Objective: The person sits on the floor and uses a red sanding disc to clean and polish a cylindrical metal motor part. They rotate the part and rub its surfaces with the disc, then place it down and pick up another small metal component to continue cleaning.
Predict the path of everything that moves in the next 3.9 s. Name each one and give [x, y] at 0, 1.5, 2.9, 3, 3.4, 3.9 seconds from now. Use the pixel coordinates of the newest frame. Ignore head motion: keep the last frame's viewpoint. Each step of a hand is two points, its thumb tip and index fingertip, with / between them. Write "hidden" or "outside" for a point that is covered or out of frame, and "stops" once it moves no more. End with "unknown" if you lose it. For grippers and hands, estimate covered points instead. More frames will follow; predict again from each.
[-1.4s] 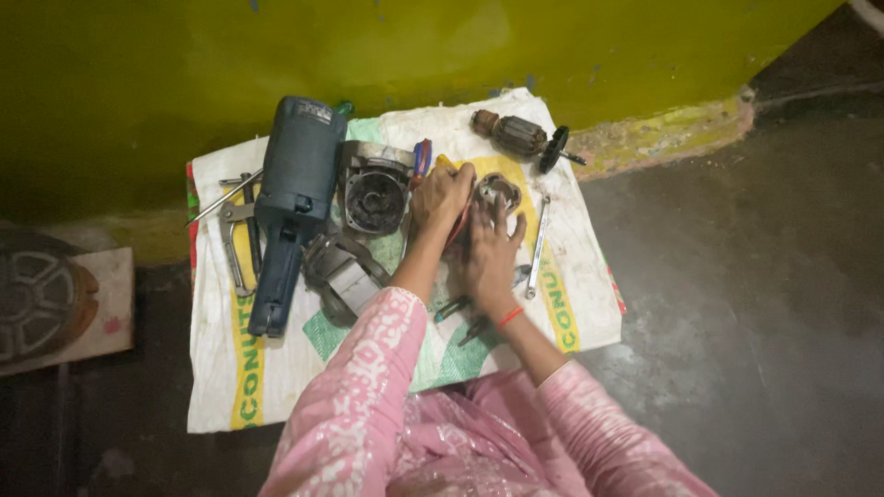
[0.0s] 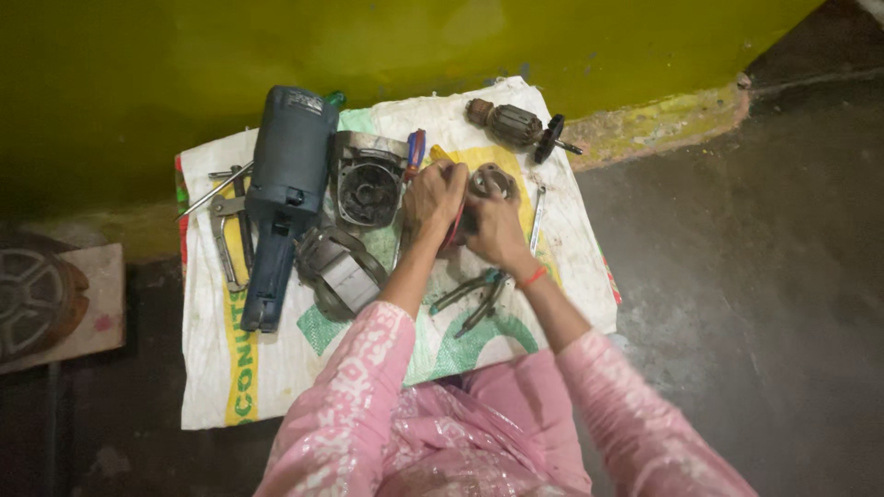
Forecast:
left hand: [462, 169]/[453, 169] [464, 177]/[455, 170] [467, 169]/[454, 166] [467, 164]/[455, 168] [471, 188]/[457, 168] [471, 189]/[455, 167]
right hand: [458, 238]/[457, 195] [463, 244]/[458, 198] [460, 249]/[467, 200] [465, 247]/[467, 201] [470, 251]/[463, 211] [468, 239]/[457, 202]

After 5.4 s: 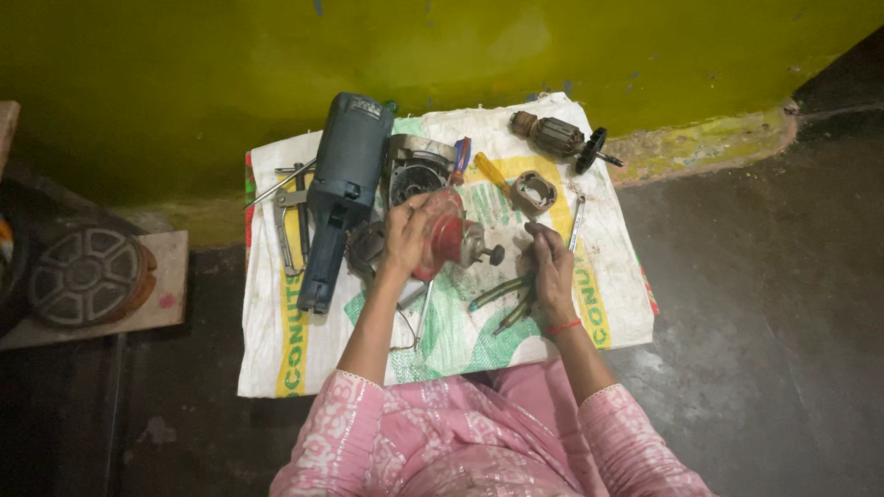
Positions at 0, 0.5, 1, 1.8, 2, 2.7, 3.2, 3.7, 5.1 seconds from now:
red disc guard with metal spindle: [450, 237] [464, 242] [462, 247] [459, 255] [468, 249] [475, 242] [471, 240] stops
dark green sandpaper piece: [533, 250] [534, 239] [528, 240] [479, 216] [487, 218] [505, 223] [501, 220] [502, 235] [490, 257]
left hand: [428, 207]/[441, 198] [442, 211]/[454, 211] [453, 228]/[452, 219] [466, 243]/[463, 222] [482, 242]/[449, 194] [489, 251]/[461, 209] [491, 247]/[461, 207] [492, 251]/[459, 207] [487, 223]/[458, 204]
right hand: [536, 243]/[528, 229] [519, 251]/[539, 219] [520, 236]/[522, 229] [473, 228]/[477, 208] [484, 224]/[494, 194] [507, 232]/[515, 212] [502, 232]/[497, 204] [502, 246]/[499, 219] [493, 277]/[492, 243]

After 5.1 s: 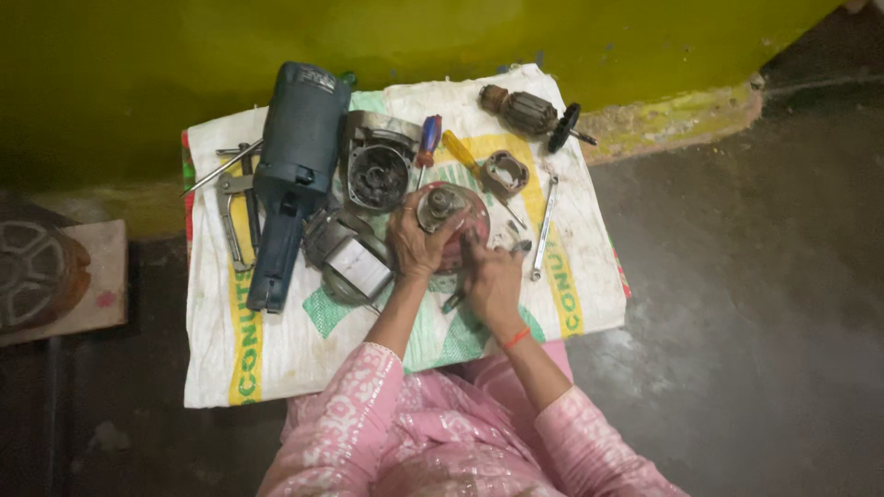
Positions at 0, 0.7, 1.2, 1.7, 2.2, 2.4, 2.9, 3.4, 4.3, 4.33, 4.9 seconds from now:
left hand: [467, 214]/[436, 192] [457, 205]/[428, 191] [456, 205]/[429, 193] [453, 205]/[425, 192] stops
right hand: [474, 269]/[472, 233] [470, 216]/[466, 204] [481, 229]/[474, 207] [473, 234]/[473, 214] [470, 243]/[465, 226] [469, 212]/[467, 200] [474, 224]/[474, 218] [474, 219]/[473, 214] [474, 209]/[475, 200] [475, 212]/[475, 204] [485, 215]/[486, 205]

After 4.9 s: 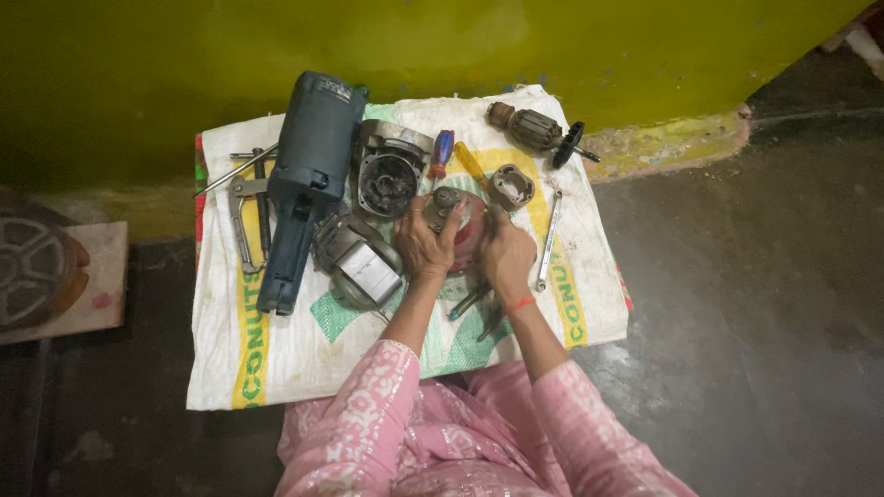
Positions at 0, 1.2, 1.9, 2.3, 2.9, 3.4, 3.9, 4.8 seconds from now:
dark green sandpaper piece: hidden [482, 219] hidden hidden hidden hidden hidden [474, 248]
left hand: [462, 206]/[433, 196] [470, 210]/[448, 187] stops
right hand: [490, 223]/[491, 214] [476, 230]/[477, 214] [474, 233]/[472, 203] [473, 229]/[470, 207] [473, 227]/[469, 210] [474, 238]/[474, 205] [470, 255]/[476, 216] [467, 271]/[470, 233]

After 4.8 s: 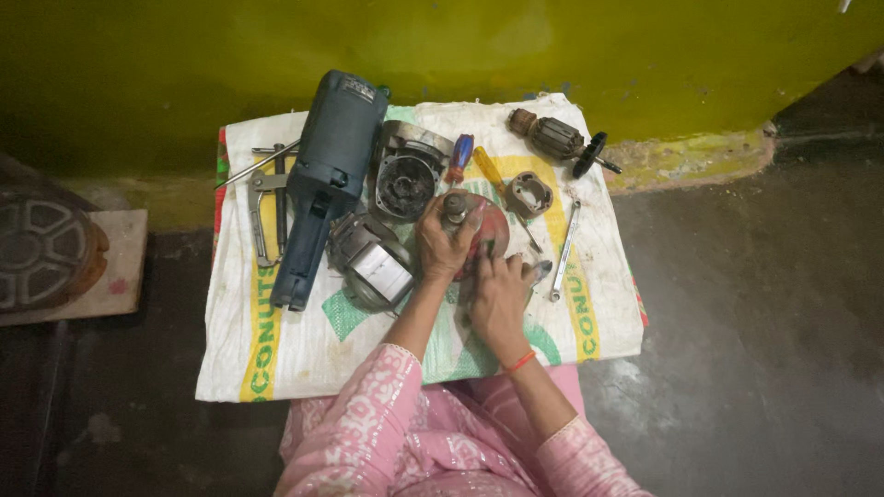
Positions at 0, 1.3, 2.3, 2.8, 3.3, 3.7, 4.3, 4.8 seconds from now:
dark green sandpaper piece: [486, 251] [501, 226] [499, 230] [497, 240] [499, 243] [499, 236] [503, 242] [499, 223]
right hand: [478, 275]/[483, 236] [504, 236]/[496, 211] [501, 255]/[496, 225] [500, 267]/[497, 238] [503, 269]/[499, 238] [501, 253]/[494, 229] [501, 265]/[495, 231] [498, 236]/[492, 214]

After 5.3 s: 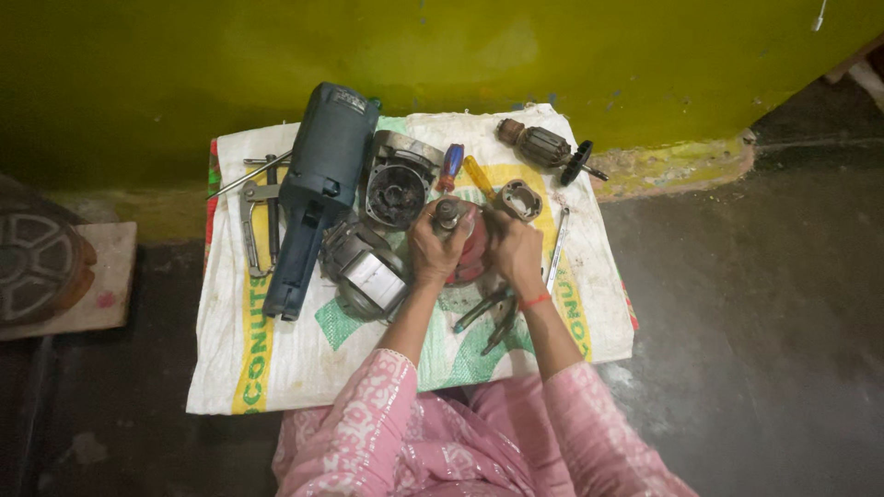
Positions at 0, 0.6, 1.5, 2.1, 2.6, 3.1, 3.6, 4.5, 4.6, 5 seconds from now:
dark green sandpaper piece: [493, 225] [525, 234] [486, 228] hidden hidden hidden hidden hidden hidden hidden
right hand: [493, 228]/[487, 212] [524, 242]/[530, 222] [487, 218]/[502, 197] [484, 211]/[518, 179] [479, 210]/[512, 180] [486, 199]/[513, 159] [486, 196]/[511, 155] [487, 198]/[514, 162] [495, 184]/[513, 145] [483, 206]/[517, 172]

